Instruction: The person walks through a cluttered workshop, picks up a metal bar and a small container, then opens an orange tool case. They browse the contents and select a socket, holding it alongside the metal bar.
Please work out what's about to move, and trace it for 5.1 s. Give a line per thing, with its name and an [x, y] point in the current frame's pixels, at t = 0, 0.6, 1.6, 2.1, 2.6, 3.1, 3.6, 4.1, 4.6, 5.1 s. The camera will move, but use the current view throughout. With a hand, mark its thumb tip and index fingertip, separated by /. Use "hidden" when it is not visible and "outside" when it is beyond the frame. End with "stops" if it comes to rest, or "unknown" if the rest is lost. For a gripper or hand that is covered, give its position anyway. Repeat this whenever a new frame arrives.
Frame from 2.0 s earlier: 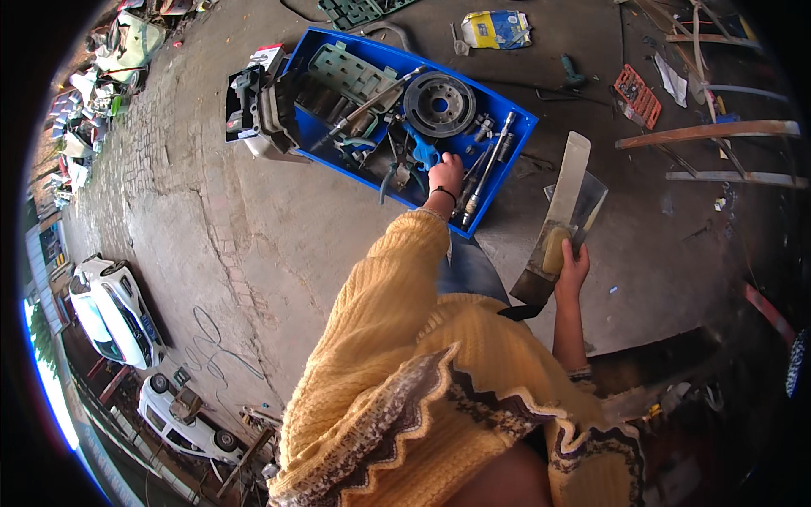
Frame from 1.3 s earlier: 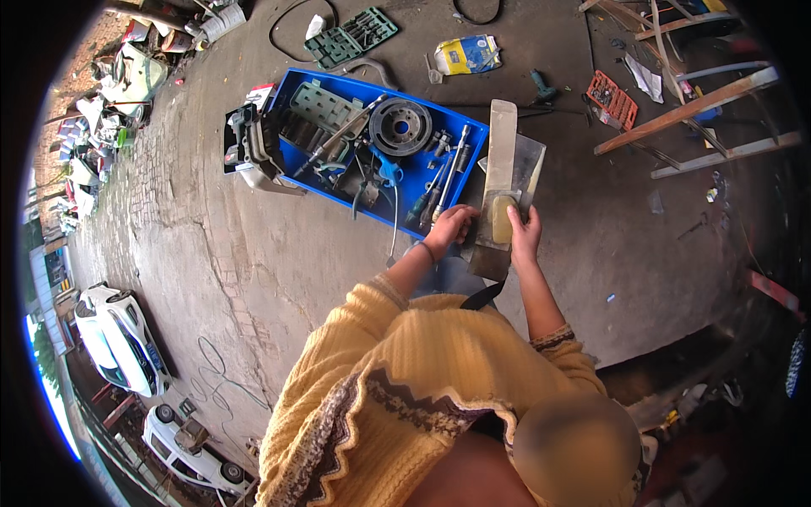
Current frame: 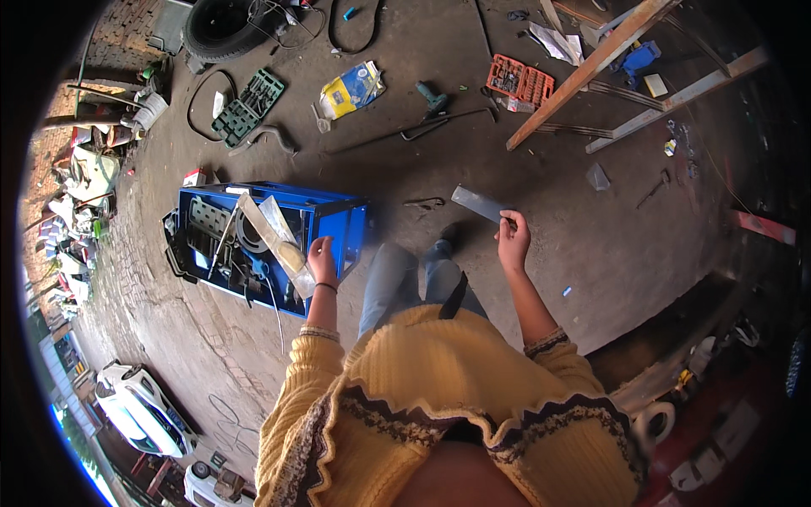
flat gray metal strip: [479, 204] [478, 137] [455, 110] [481, 112] [486, 111] [483, 113] [480, 110] [475, 108] [483, 104] [488, 107]
orange socket set case: [521, 81] [521, 81] [521, 81] [516, 87] [516, 85] [515, 81] [511, 83] [468, 77] [474, 72] [479, 69]
clear plastic bottle with red label: [518, 105] [518, 105] [518, 105] [518, 105] [518, 105] [518, 105] [518, 105] [518, 105] [518, 92] [524, 66]
left hand: [329, 240]/[332, 239] [451, 145]/[448, 153] [445, 119]/[454, 122] [469, 118]/[471, 120] [472, 115]/[474, 117] [469, 115]/[470, 116] [466, 113]/[468, 115] [464, 112]/[466, 114] [472, 106]/[474, 109] [476, 109]/[479, 111]
right hand: [500, 219]/[499, 213] [500, 137]/[500, 126] [483, 111]/[484, 112] [515, 110]/[515, 113] [513, 112]/[513, 113] [529, 109]/[518, 100] [532, 114]/[524, 106] [491, 94]/[488, 105] [499, 104]/[498, 111] [547, 131]/[550, 128]

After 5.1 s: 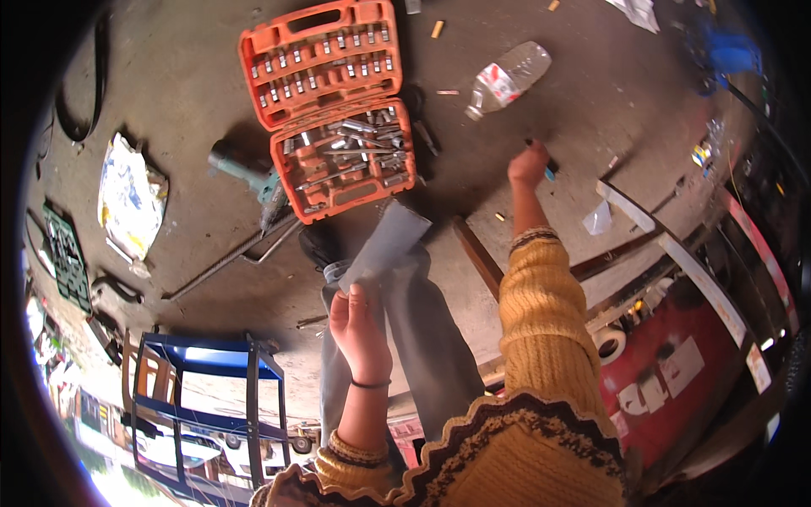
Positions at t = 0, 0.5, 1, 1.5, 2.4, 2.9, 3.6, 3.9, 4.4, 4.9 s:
flat gray metal strip: [385, 246] [407, 248] [353, 240] [376, 231] [373, 224] [362, 347] outside [341, 506] [331, 499] [308, 496]
orange socket set case: [336, 110] [336, 110] [336, 110] [355, 91] [365, 95] [428, 158] outside outside [237, 503] [227, 491]
teal-handled ratchet tool: [546, 169] [471, 161] [344, 161] [393, 149] [419, 150] [482, 204] [371, 486] [280, 487] [253, 486] [246, 473]
left hand: [351, 289]/[360, 290] [373, 290]/[379, 297] [329, 287]/[338, 293] [351, 282]/[362, 291] [363, 276]/[373, 289] [353, 374]/[358, 371] outside outside/[357, 506] [345, 502]/[346, 501] [323, 501]/[322, 500]
right hand: [523, 149]/[530, 142] [507, 140]/[509, 139] [370, 108]/[380, 105] [426, 63]/[433, 85] [485, 69]/[474, 83] [579, 120]/[560, 119] outside/[344, 452] [216, 505]/[224, 470] [194, 484]/[201, 463] [185, 461]/[190, 442]

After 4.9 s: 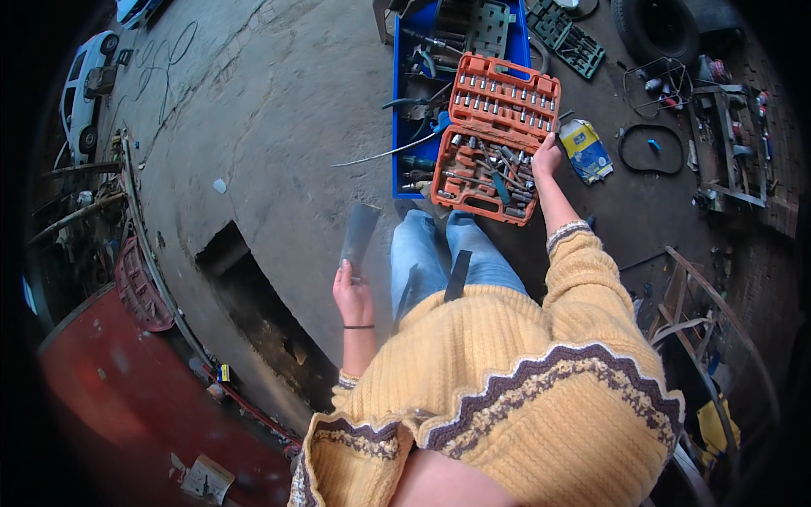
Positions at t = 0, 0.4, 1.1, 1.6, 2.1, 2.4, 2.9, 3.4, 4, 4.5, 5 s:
flat gray metal strip: [359, 236] [351, 200] [397, 194] [592, 343] [498, 271] [461, 244] [464, 158] [488, 180] [450, 195] [463, 201] [467, 209]
orange socket set case: [495, 137] [496, 144] [507, 145] [555, 200] stops
teal-handled ratchet tool: [498, 185] [499, 192] [503, 194] [514, 207] [526, 221] [532, 229] stops
small chrome socket: hidden hidden hidden hidden [582, 294] [510, 248] [447, 210] [465, 244] [430, 252] [440, 260] [445, 268]
wide chrome socket: hidden hidden [466, 149] [466, 149] [472, 159] [475, 162] [491, 214] [511, 244] [559, 234] [576, 254] [576, 261]
left hand: [342, 262]/[348, 262] [328, 217]/[333, 224] [370, 206]/[371, 212] [642, 392]/[639, 384] [538, 313]/[538, 303] [425, 242]/[420, 251] [438, 184]/[444, 190] [458, 200]/[463, 214] [422, 218]/[424, 237] [433, 224]/[436, 241] [440, 234]/[441, 245]
right hand: [550, 131]/[541, 145] [550, 142]/[542, 155] [539, 185]/[542, 184] [500, 186]/[505, 181] [471, 163]/[479, 163] [470, 162]/[480, 166] [499, 217]/[487, 212] [511, 243]/[508, 238] [556, 236]/[560, 238] [581, 252]/[578, 252] [576, 262]/[573, 256]

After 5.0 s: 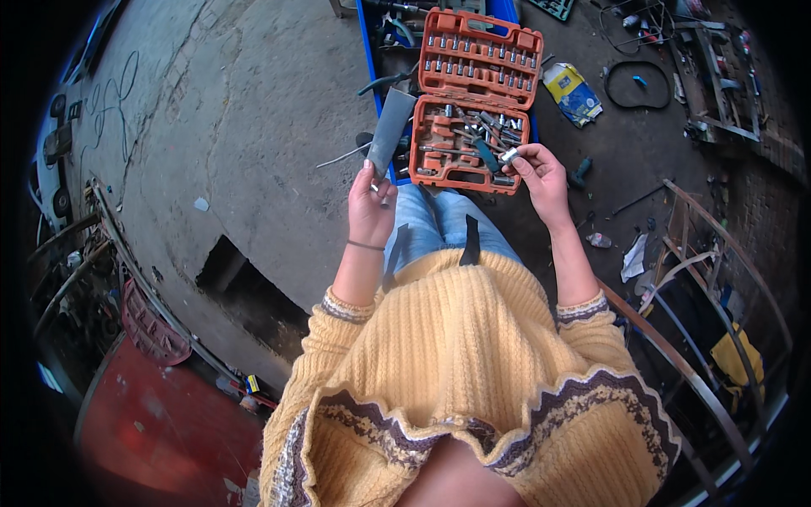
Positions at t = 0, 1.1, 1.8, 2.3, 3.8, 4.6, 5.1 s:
flat gray metal strip: [389, 132] [366, 137] [361, 136] [374, 136] stops
small chrome socket: [380, 196] [360, 199] stops
wide chrome socket: [509, 155] [435, 113] [429, 109] stops
left hand: [366, 163]/[371, 174] [346, 171]/[350, 178] [340, 169]/[348, 182] [350, 165]/[358, 178] stops
right hand: [516, 160]/[514, 155] [442, 110]/[445, 110] [475, 101]/[482, 102] [475, 156]/[485, 148] [448, 119]/[449, 104] [451, 116]/[455, 104] [465, 116]/[465, 108]

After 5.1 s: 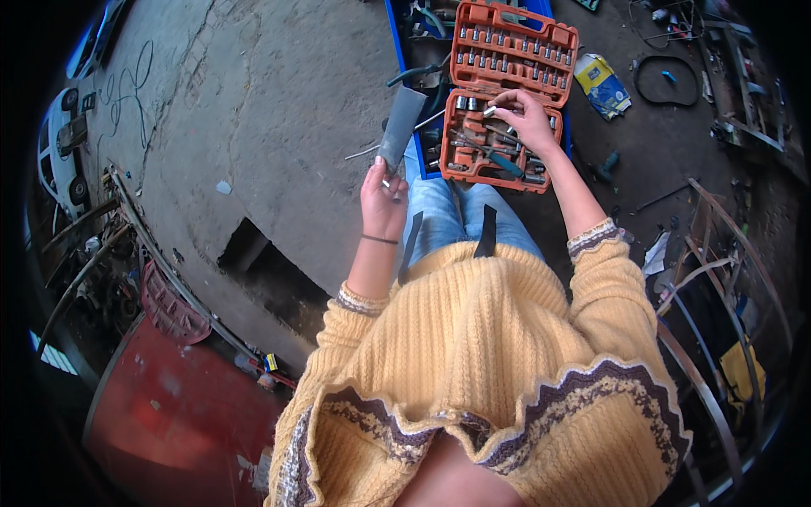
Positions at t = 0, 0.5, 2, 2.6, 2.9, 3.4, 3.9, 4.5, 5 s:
flat gray metal strip: [400, 128] [415, 118] [395, 116] [399, 120] [398, 120] [451, 126] [446, 123] [425, 123] [417, 126]
small chrome socket: [389, 189] [403, 181] [389, 180] [392, 182] [391, 182] [440, 183] [426, 187] [409, 183] [403, 187]
small chrome socket: [489, 112] [481, 129] [491, 108] hidden hidden hidden hidden hidden hidden
chrome socket adapter: hidden hidden hidden [523, 116] [547, 119] [472, 182] [434, 197] [417, 194] [411, 197]
short chrome extension bar: hidden hidden hidden hidden hidden hidden hidden [514, 126] [468, 77]
left hand: [377, 160]/[382, 167] [391, 148]/[395, 162] [372, 148]/[379, 160] [377, 151]/[383, 162] [375, 151]/[383, 163] [423, 151]/[435, 159] [418, 149]/[426, 166] [399, 152]/[409, 166] [392, 155]/[399, 172]
right hand: [497, 111]/[497, 103] [490, 133]/[489, 120] [493, 117]/[496, 109] [524, 123]/[528, 111] [545, 125]/[548, 117] [479, 196]/[482, 179] [518, 151]/[522, 149] [518, 126]/[522, 121] [478, 78]/[481, 73]

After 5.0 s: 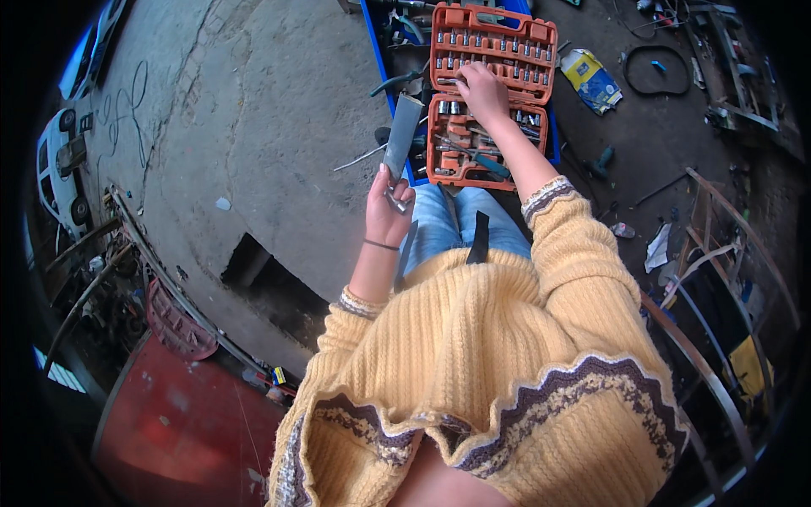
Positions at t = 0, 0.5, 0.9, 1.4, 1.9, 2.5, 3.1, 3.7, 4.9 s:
flat gray metal strip: [402, 134] [466, 158] [460, 159] [456, 152] [455, 150] [430, 156] [422, 154] stops
chrome socket adapter: [400, 205] [436, 201] [435, 200] [435, 196] [435, 195] hidden hidden hidden hidden
left hand: [380, 165]/[387, 181] [439, 167]/[446, 168] [434, 167]/[445, 163] [433, 163]/[441, 165] [432, 161]/[436, 168] [407, 169]/[412, 176] [397, 173]/[400, 184] [397, 176]/[401, 186] [393, 177]/[394, 186]
right hand: [461, 82]/[464, 77] [464, 86]/[475, 91] [461, 88]/[473, 93] [457, 84]/[468, 90] [532, 103]/[533, 102] [533, 160]/[536, 153] [535, 159]/[536, 156] [514, 142]/[517, 140] [488, 123]/[494, 116]

